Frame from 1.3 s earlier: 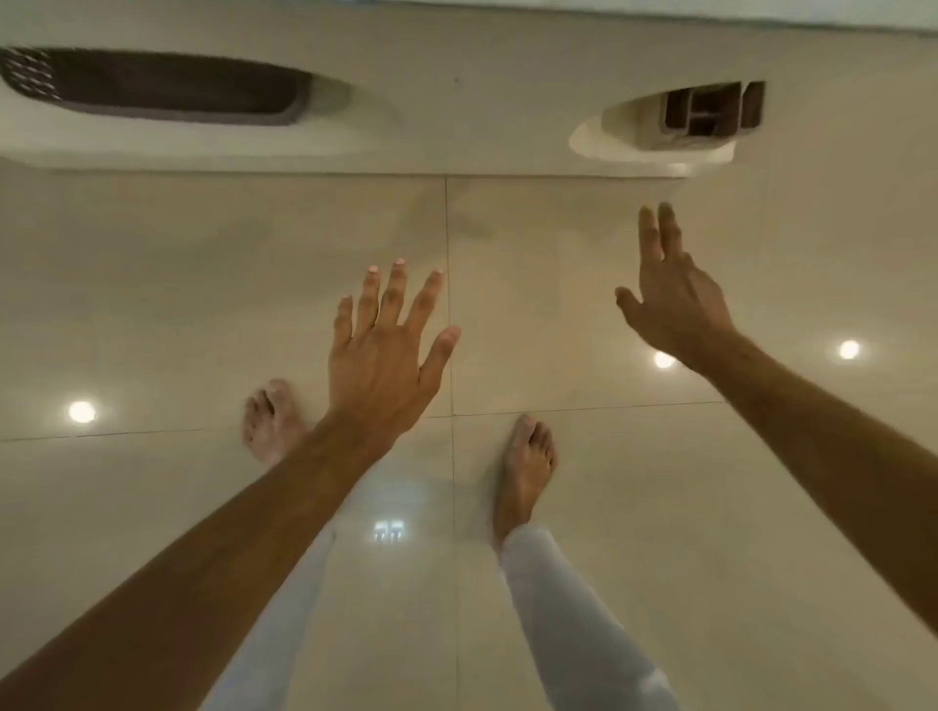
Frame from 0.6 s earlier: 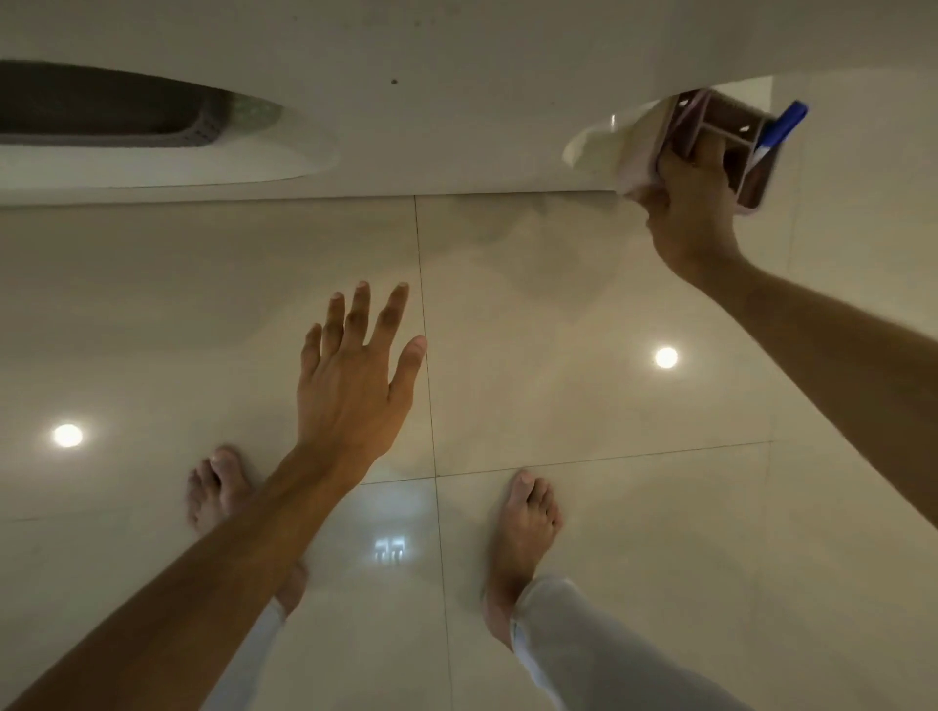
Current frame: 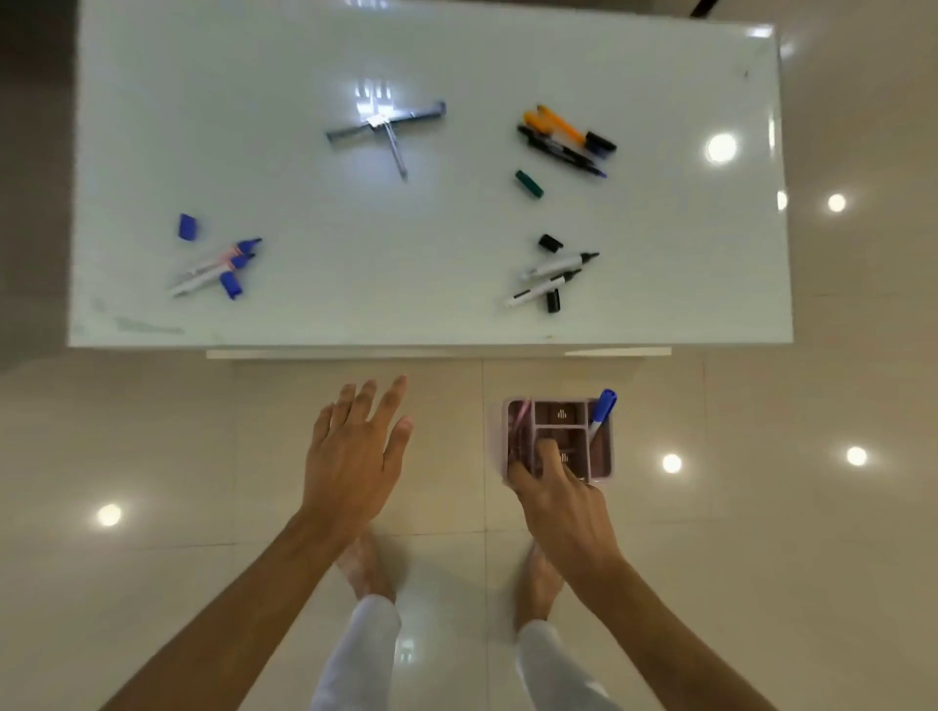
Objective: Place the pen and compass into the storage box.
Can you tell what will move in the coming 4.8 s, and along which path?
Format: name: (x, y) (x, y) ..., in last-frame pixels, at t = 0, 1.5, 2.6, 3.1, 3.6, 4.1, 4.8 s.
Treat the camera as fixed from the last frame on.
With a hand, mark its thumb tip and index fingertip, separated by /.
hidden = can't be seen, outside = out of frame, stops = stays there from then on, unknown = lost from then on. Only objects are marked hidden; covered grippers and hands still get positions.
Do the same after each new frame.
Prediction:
pink compartment storage box: (557, 438) (400, 214) stops
white marker with blue tip: (223, 255) (195, 253) (212, 147) (285, 200) (338, 246) (440, 218) (438, 203)
blue marker cap: (188, 227) (180, 218) (146, 193) (205, 184) (293, 214) (476, 178) (446, 183)
left hand: (394, 416)/(387, 375) (186, 226)/(164, 217) (130, 201)/(129, 194) (175, 173)/(203, 175) (272, 199)/(290, 201) (294, 147)/(318, 153) (165, 203)/(189, 216)
right hand: (533, 510)/(515, 468) (242, 248)/(239, 241) (204, 135)/(205, 140) (266, 182)/(266, 184) (317, 218)/(317, 223) (421, 188)/(422, 208) (443, 168)/(467, 159)

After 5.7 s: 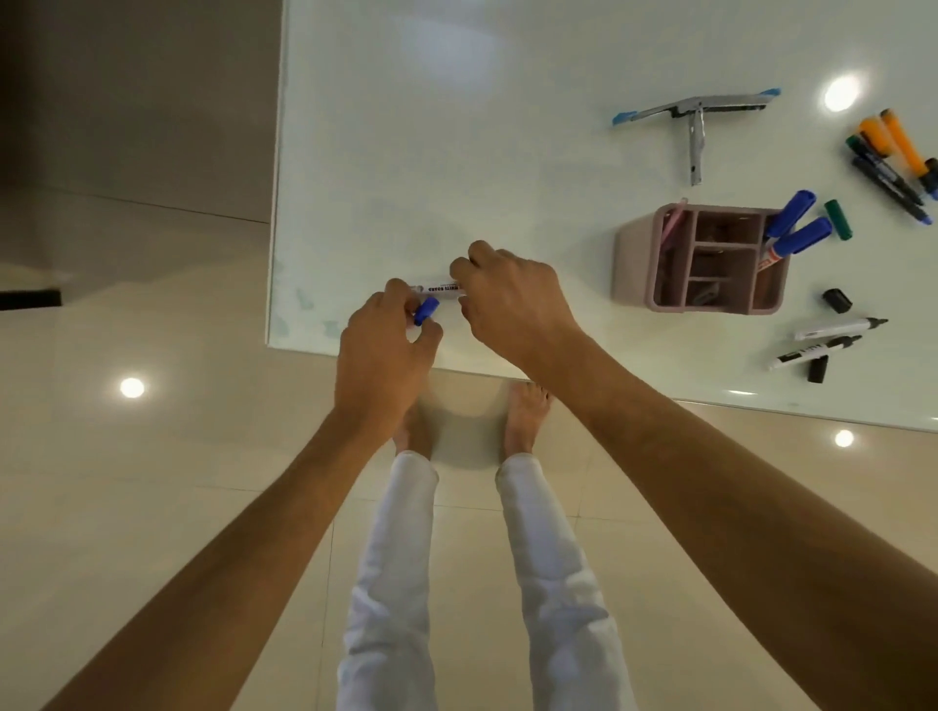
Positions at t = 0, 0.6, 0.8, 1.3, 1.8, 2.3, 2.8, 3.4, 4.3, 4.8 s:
white marker with blue tip: (444, 290) (601, 299) (609, 315) (643, 323) (687, 340) (763, 319) (806, 288) (774, 268) stops
blue marker cap: (425, 309) (375, 295) (369, 270) (573, 293) (633, 310) (759, 254) (874, 283) (816, 246) stops
metal stapler with blue ends: (696, 106) (696, 106) (696, 106) (696, 106) (696, 106) (696, 106) (696, 106) (696, 106) (728, 220) (670, 273)
left hand: (433, 312)/(415, 300) (407, 300)/(350, 274) (389, 275)/(368, 256) (589, 293)/(579, 306) (670, 265)/(651, 313) (775, 151)/(755, 202) (682, 107)/(687, 141) (576, 130)/(587, 152) (703, 111)/(737, 207) (691, 224)/(695, 261)
right hand: (477, 297)/(470, 281) (585, 299)/(587, 302) (605, 309)/(597, 312) (655, 325)/(646, 315) (707, 323)/(682, 322) (818, 302)/(787, 323) (841, 271)/(834, 276) (795, 130)/(793, 89) (885, 186)/(841, 179) (700, 338)/(751, 276)

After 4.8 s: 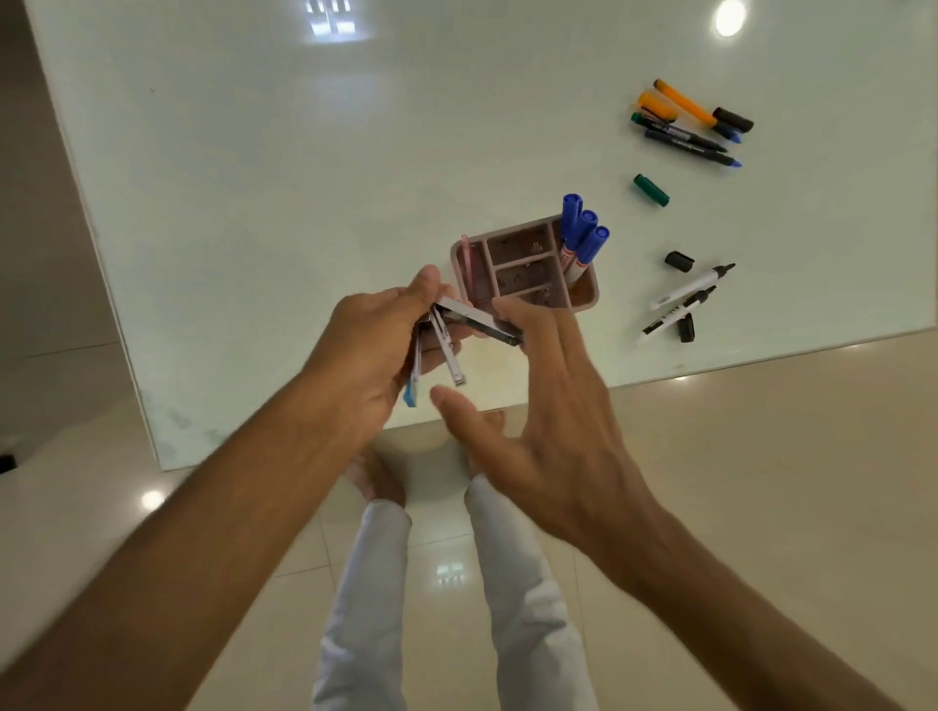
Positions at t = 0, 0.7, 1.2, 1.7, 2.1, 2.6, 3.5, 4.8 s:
metal stapler with blue ends: (444, 318) (483, 332) (560, 302) (555, 284) (519, 283) stops
orange pen: (698, 111) (698, 111) (698, 111) (698, 111) (698, 111) (698, 111) (698, 111) (908, 180)
orange pen cap: (657, 106) (657, 106) (657, 106) (657, 106) (657, 106) (657, 106) (657, 106) (747, 145)
left hand: (439, 273)/(461, 301) (442, 302)/(449, 305) (358, 307)/(374, 324) (374, 318)/(395, 335) (482, 317)/(499, 330) (590, 213)/(602, 235) (666, 161)/(663, 125) (763, 154)/(768, 134)
right hand: (444, 387)/(489, 311) (470, 393)/(521, 310) (559, 304)/(591, 268) (552, 282)/(589, 255) (600, 378)/(601, 379) (771, 334)/(769, 334) (737, 175)/(737, 169) (920, 174)/(915, 174)

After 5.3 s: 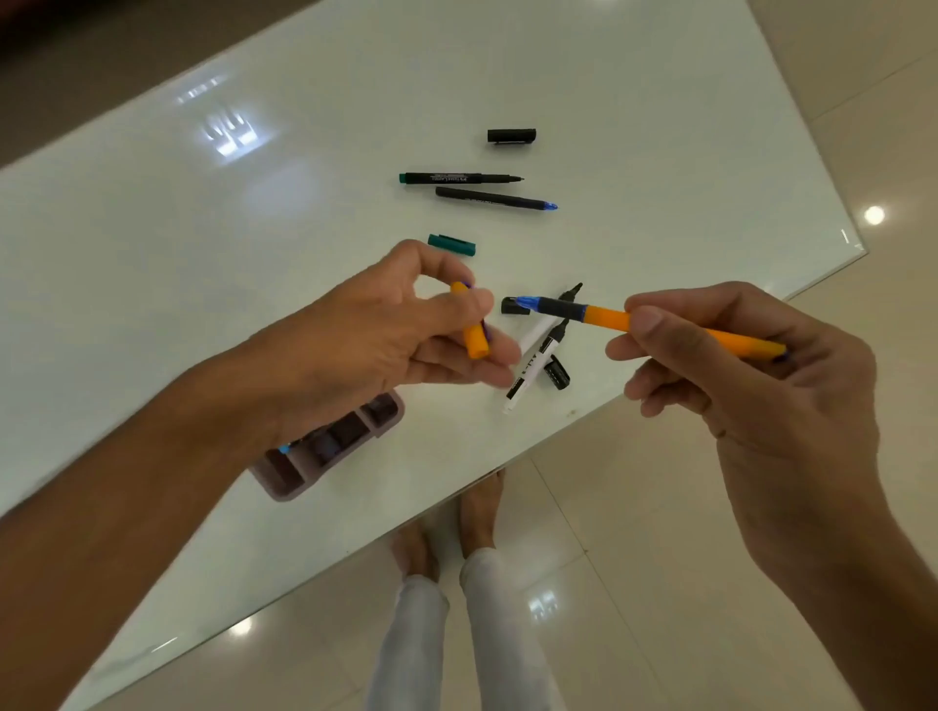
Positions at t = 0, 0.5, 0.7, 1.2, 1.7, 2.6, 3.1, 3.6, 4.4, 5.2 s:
orange pen: (649, 325) (527, 413) (463, 422) (348, 471) (262, 431) (243, 441) (249, 432) stops
orange pen cap: (471, 323) (374, 359) (314, 371) (222, 427) (165, 412) (207, 415) stops
black pen cap: (511, 136) (511, 136) (511, 136) (511, 136) (511, 136) (511, 136) (511, 136) (511, 136) (539, 147) (497, 243)
black pen with green end: (460, 177) (460, 177) (460, 177) (460, 177) (460, 177) (460, 177) (460, 177) (460, 177) (466, 166) (342, 222)
left hand: (478, 290)/(470, 288) (347, 333)/(332, 335) (263, 357)/(275, 347) (193, 425)/(178, 431) (136, 414)/(96, 412) (176, 386)/(151, 379) (192, 335)/(178, 347) (276, 226)/(262, 232) (423, 159)/(431, 154) (303, 221)/(322, 203)
right hand: (656, 326)/(640, 320) (527, 424)/(509, 410) (455, 432)/(442, 417) (308, 503)/(295, 478) (323, 393)/(333, 384) (503, 349)/(475, 336) (540, 227)/(524, 223) (516, 212)/(515, 214) (563, 151)/(562, 143) (476, 244)/(456, 236)

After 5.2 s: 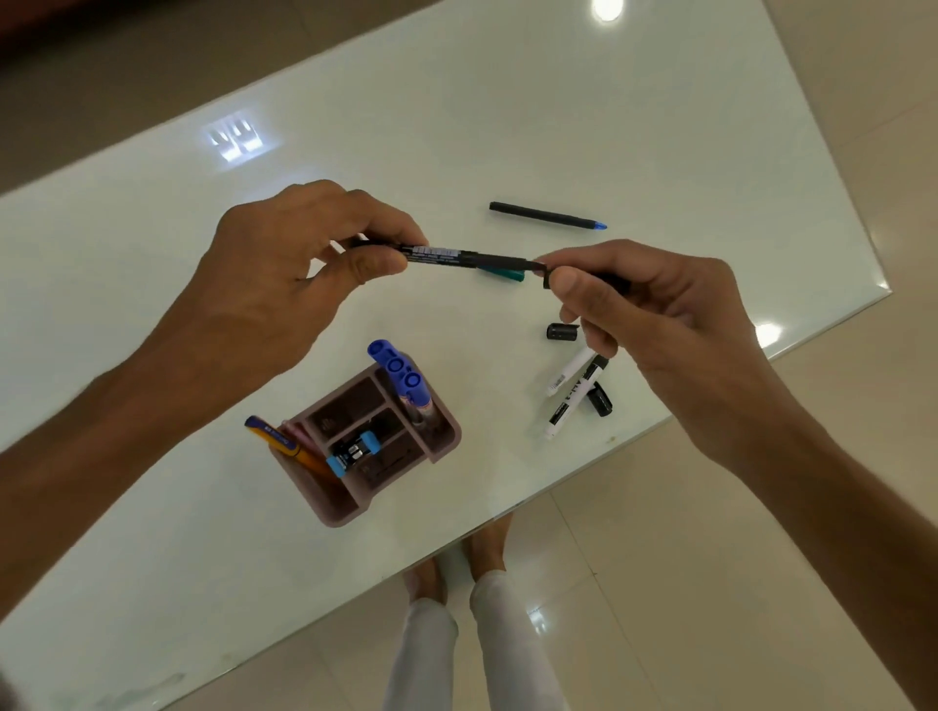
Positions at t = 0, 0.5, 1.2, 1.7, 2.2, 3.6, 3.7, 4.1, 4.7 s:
black pen with blue tip: (547, 216) (547, 216) (547, 216) (547, 216) (547, 216) (538, 246) (504, 246) (361, 273) (319, 484)
black pen cap: (586, 280) (572, 297) (564, 319) (674, 284) (646, 292) (654, 277) (597, 263) (482, 286) (342, 458)
black pen with green end: (447, 257) (466, 282) (469, 309) (446, 292) (443, 324) stops
left hand: (394, 250)/(410, 232) (425, 276)/(441, 258) (420, 287)/(431, 275) (426, 276)/(430, 272) (464, 309)/(459, 267) (473, 236)/(477, 227) (441, 234)/(447, 225) (270, 266)/(279, 254) (51, 402)/(99, 389)
right hand: (570, 281)/(547, 272) (545, 295)/(532, 300) (528, 280)/(540, 303) (638, 275)/(632, 283) (624, 279)/(619, 269) (625, 281)/(615, 269) (596, 278)/(586, 263) (420, 288)/(404, 289) (281, 478)/(317, 477)

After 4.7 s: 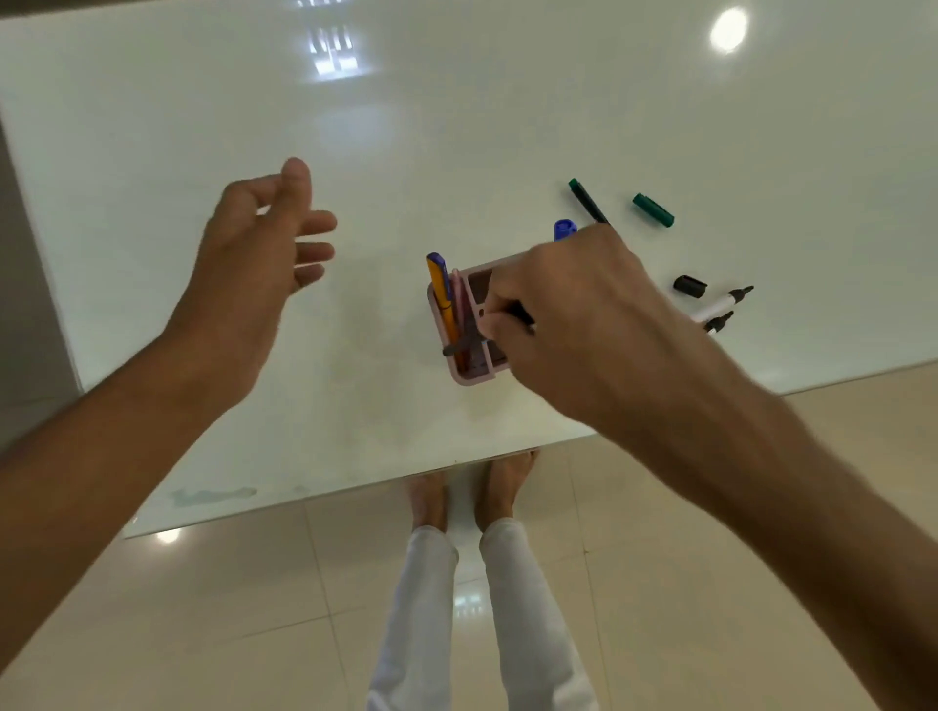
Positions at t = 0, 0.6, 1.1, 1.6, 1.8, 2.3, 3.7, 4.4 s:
black pen with blue tip: (484, 333) (456, 323) (456, 323) (456, 323) (456, 323) (456, 323) (456, 323) hidden
black pen cap: (517, 312) (446, 289) stops
black pen with green end: (592, 207) (592, 207) (643, 179) (764, 217) (754, 236) (937, 194) (370, 323) (457, 318)
green pen cap: (654, 210) (654, 210) (671, 218) (693, 229) (692, 230) (609, 201) (311, 267) (424, 269)
left hand: (304, 166)/(313, 183) (450, 129)/(430, 132) (643, 118)/(618, 130) (793, 212)/(788, 179) (762, 237)/(770, 191) (678, 178)/(712, 176) (400, 257)/(369, 266) (502, 264)/(456, 270)
right hand: (488, 300)/(502, 318) (706, 183)/(692, 188) (687, 223)/(670, 210) (779, 181)/(750, 195) (777, 200)/(724, 219) (936, 176)/(891, 183) (806, 282)/(771, 277) (804, 376)/(774, 368)

